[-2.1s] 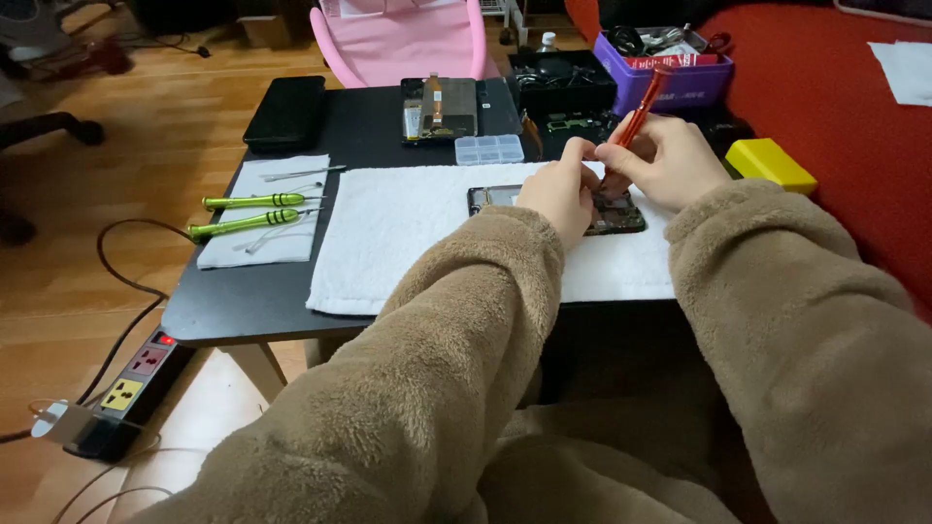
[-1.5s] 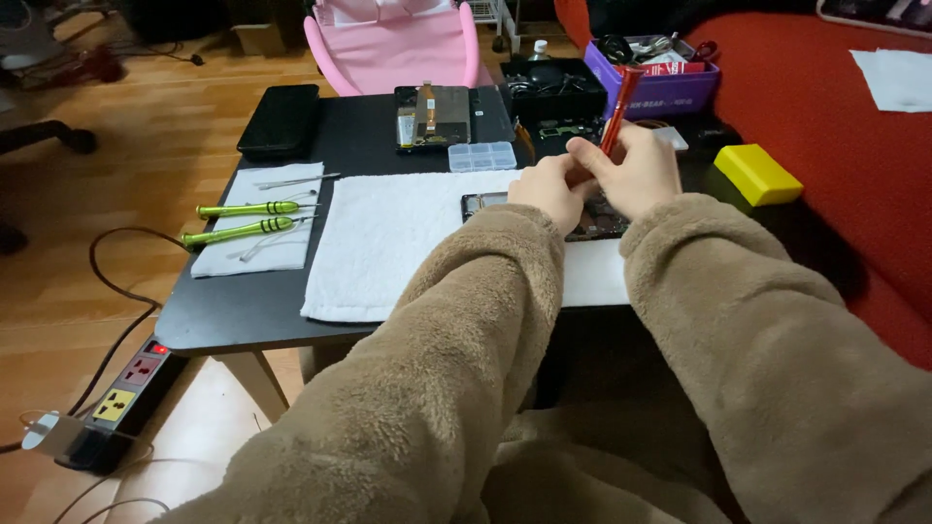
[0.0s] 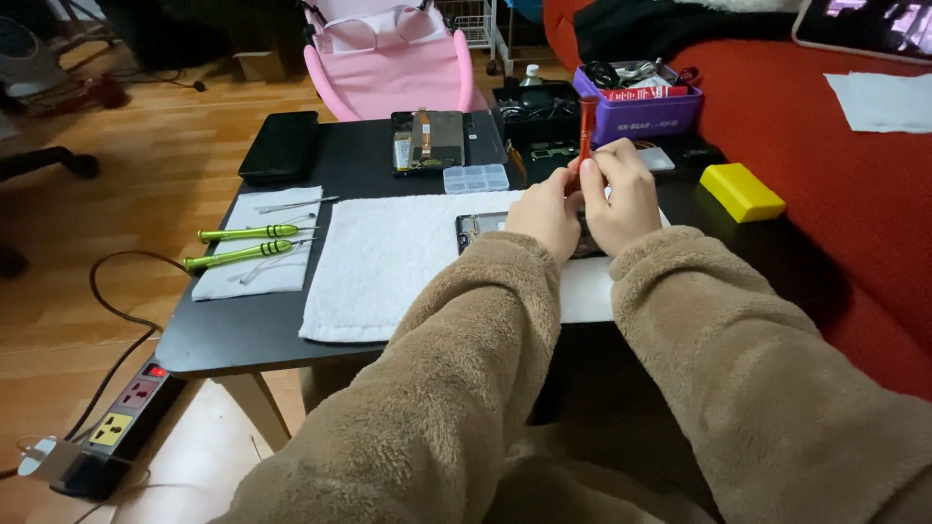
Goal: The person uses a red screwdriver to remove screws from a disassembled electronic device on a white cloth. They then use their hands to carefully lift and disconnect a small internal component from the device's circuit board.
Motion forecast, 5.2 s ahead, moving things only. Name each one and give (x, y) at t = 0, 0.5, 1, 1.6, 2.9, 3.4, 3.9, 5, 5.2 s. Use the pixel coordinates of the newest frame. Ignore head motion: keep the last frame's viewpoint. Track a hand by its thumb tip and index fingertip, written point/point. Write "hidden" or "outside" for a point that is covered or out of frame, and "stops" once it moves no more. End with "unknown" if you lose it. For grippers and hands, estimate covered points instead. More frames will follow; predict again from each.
right hand: (584, 159)/(580, 170) (575, 166)/(598, 175) (576, 164)/(587, 165) (578, 163)/(606, 175) (573, 166)/(604, 180) (582, 159)/(596, 165) (573, 162)/(605, 175) (568, 165)/(595, 172) (582, 161)/(579, 157)

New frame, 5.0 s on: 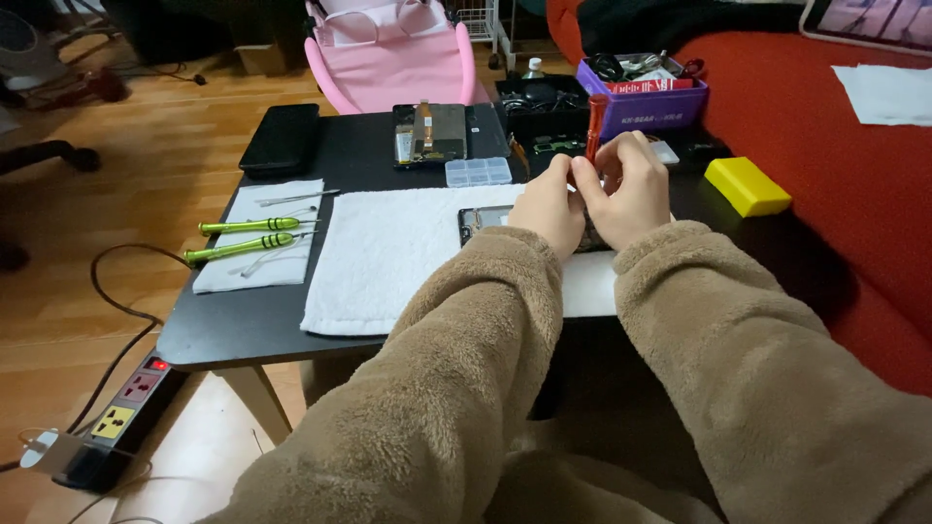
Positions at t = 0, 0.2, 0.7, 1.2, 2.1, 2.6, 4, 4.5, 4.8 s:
right hand: (571, 158)/(599, 166) (586, 154)/(583, 151) (570, 162)/(604, 166) (584, 156)/(585, 158) (588, 153)/(589, 152) (576, 160)/(605, 167) (599, 149)/(591, 151) (581, 156)/(608, 171) (580, 154)/(603, 161)

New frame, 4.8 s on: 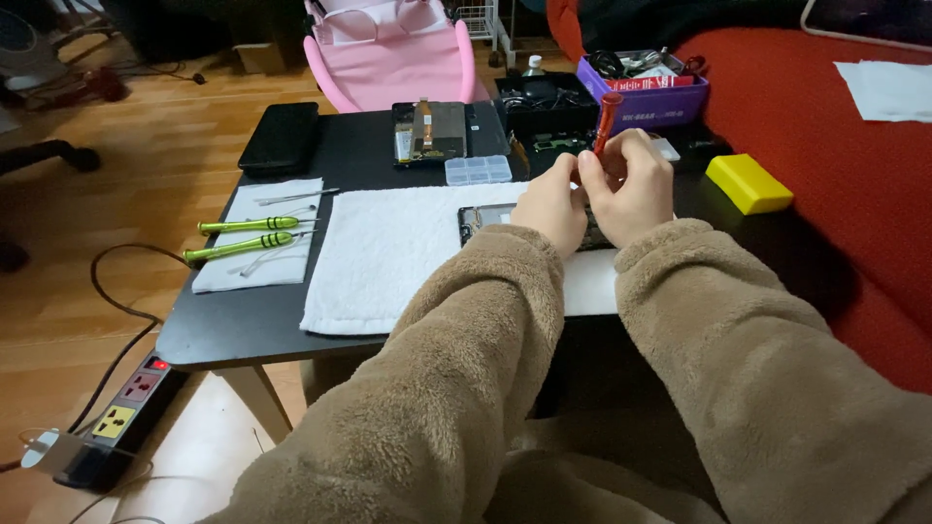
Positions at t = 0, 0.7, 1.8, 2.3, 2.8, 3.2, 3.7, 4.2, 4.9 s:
left hand: (586, 189)/(582, 184) (590, 190)/(581, 181) (589, 187)/(582, 183) (595, 186)/(591, 179) (590, 187)/(587, 186) (595, 184)/(596, 171) (585, 189)/(581, 186) (595, 196)/(588, 189) (586, 188)/(589, 181)
right hand: (580, 151)/(603, 159) (580, 150)/(609, 167) (578, 150)/(605, 165) (578, 149)/(605, 168) (588, 146)/(593, 153) (588, 152)/(608, 159) (589, 158)/(590, 156) (582, 155)/(595, 169) (596, 149)/(587, 146)

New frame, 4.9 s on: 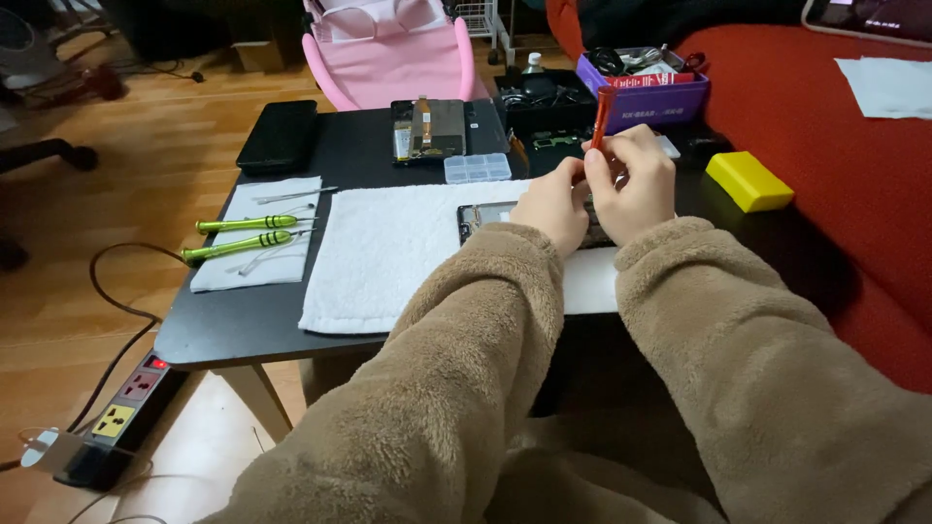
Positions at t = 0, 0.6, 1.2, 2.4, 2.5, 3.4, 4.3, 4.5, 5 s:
red screwdriver: (600, 127) (595, 132) (597, 128) (610, 128) (607, 129) (621, 133) (624, 131) (628, 131) (615, 130)
left hand: (586, 187)/(589, 179) (581, 185)/(578, 177) (589, 192)/(586, 183) (587, 189)/(581, 181) (587, 190)/(581, 184) (572, 199)/(587, 172) stops
right hand: (595, 147)/(586, 144) (575, 159)/(600, 165) (584, 149)/(598, 154) (578, 151)/(607, 166) (576, 153)/(609, 164) (580, 151)/(615, 170) (594, 144)/(602, 160) (604, 142)/(604, 168) (599, 151)/(586, 156)

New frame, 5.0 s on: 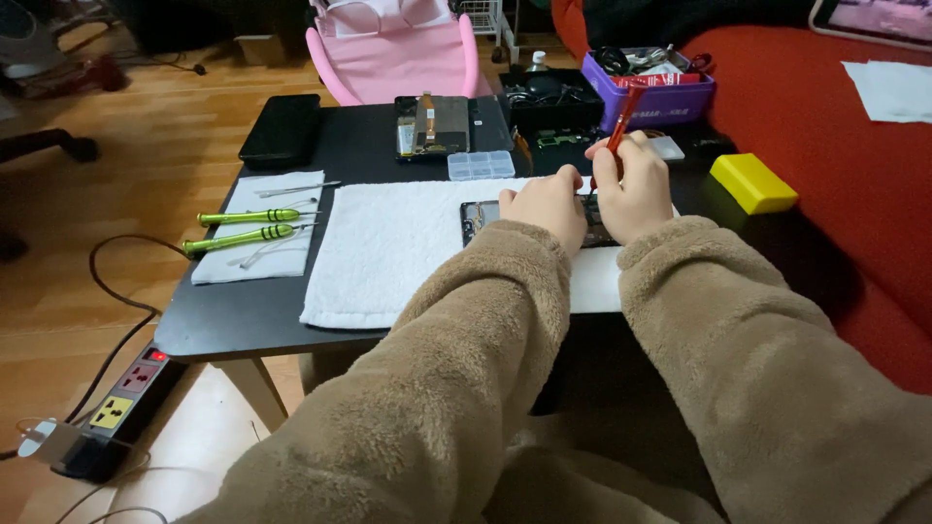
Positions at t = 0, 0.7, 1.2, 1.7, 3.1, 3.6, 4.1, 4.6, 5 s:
red screwdriver: (619, 130) (614, 134) (610, 131) (597, 124) (656, 145) (656, 147) (643, 142) (642, 141) (614, 134)
left hand: (577, 203)/(579, 189) (585, 206)/(586, 202) (589, 199)/(585, 196) (591, 200)/(589, 196) (567, 200)/(573, 182) (573, 211)/(583, 222) stops
right hand: (603, 150)/(590, 154) (570, 159)/(610, 180) (567, 158)/(608, 179) (589, 151)/(595, 154) (614, 157)/(630, 171) (618, 164)/(628, 178) (607, 159)/(618, 165) (607, 159)/(615, 164) (584, 181)/(594, 176)

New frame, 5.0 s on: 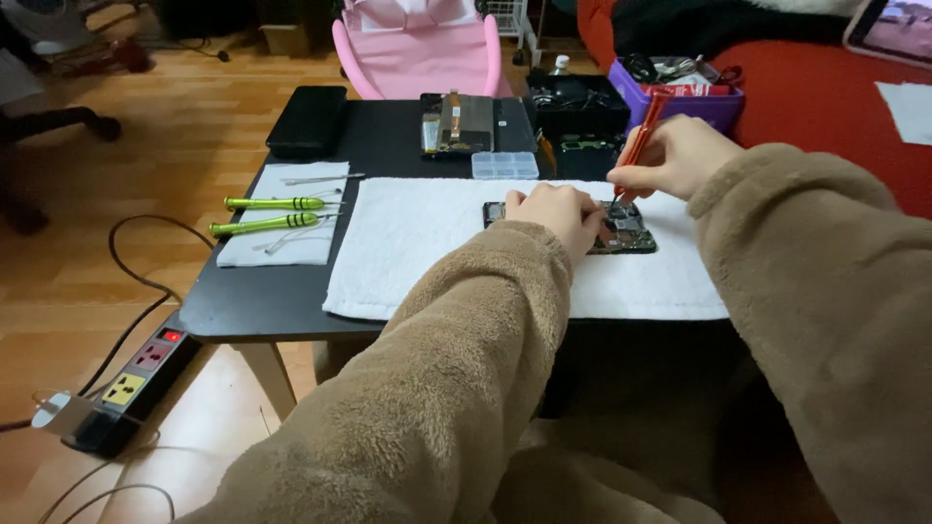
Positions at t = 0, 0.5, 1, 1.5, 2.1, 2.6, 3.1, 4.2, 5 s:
red screwdriver: (641, 140) (641, 137) (567, 167) (564, 161) (689, 115) (706, 140) (687, 141) stops
orange flex cable: (546, 150) (546, 150) (546, 150) (546, 150) (546, 150) (546, 150) (589, 148) stops
left hand: (600, 217)/(603, 222) (596, 217)/(599, 218) (598, 212)/(598, 224) (596, 216)/(594, 229) (518, 158)/(529, 150) (545, 166)/(552, 159) (538, 163)/(544, 161) (549, 175)/(538, 171) (570, 164)/(558, 169)
right hand: (608, 185)/(618, 181) (604, 170)/(629, 188) (613, 196)/(616, 192) (584, 185)/(591, 174) (682, 147)/(669, 156) (692, 164)/(692, 173) (674, 171)/(675, 177) stops

